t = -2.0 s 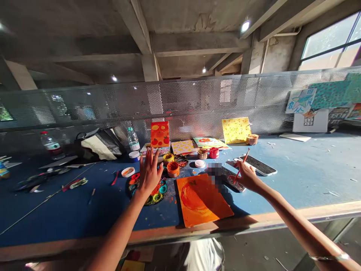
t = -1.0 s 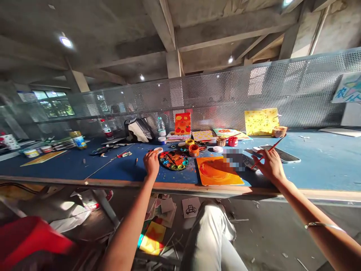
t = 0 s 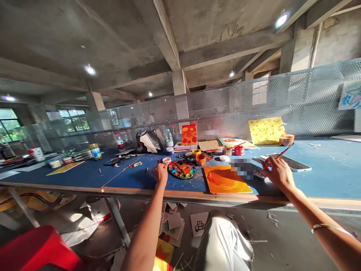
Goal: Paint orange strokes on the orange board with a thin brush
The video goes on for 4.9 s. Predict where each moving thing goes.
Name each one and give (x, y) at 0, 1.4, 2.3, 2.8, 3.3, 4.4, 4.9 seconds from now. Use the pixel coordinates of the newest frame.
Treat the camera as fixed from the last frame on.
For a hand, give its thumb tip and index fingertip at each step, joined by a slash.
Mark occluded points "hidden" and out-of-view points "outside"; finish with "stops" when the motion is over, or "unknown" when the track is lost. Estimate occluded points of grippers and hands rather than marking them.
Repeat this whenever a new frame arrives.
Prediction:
thin red paintbrush: (278, 157) (280, 157) (259, 159) (258, 157) (257, 155) (235, 159) (213, 164)
left hand: (168, 162)/(164, 160) (168, 163)/(165, 161) (164, 161)/(161, 160) (163, 161)/(162, 161) (162, 162)/(162, 161) (169, 164)/(169, 168) (162, 158)/(168, 155)
right hand: (263, 163)/(265, 165) (265, 161)/(267, 163) (249, 166)/(252, 163) (249, 167)/(252, 164) (249, 167)/(251, 164) (235, 170)/(228, 167) (218, 175)/(218, 178)

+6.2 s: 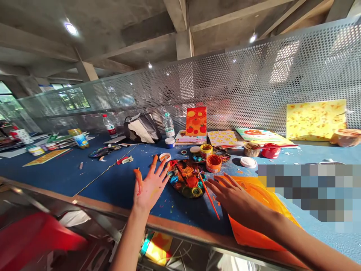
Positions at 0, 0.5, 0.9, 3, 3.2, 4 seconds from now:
left hand: (134, 167)/(158, 155) (143, 175)/(166, 159) (166, 224)/(164, 181) unknown
right hand: (225, 196)/(206, 186) (289, 194)/(230, 187) (309, 226)/(241, 202) unknown

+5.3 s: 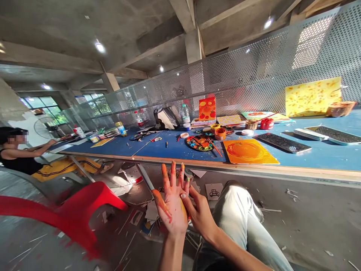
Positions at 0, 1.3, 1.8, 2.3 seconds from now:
left hand: (150, 188)/(163, 165) (175, 201)/(174, 171) (208, 207)/(199, 179) (192, 199)/(186, 177)
right hand: (181, 193)/(175, 195) (190, 194)/(181, 198) (197, 191)/(193, 208) (196, 179)/(193, 189)

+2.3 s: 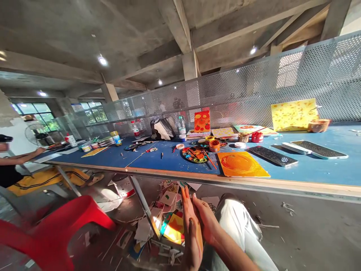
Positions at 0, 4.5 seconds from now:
right hand: (192, 193)/(188, 204) (264, 141)/(264, 141)

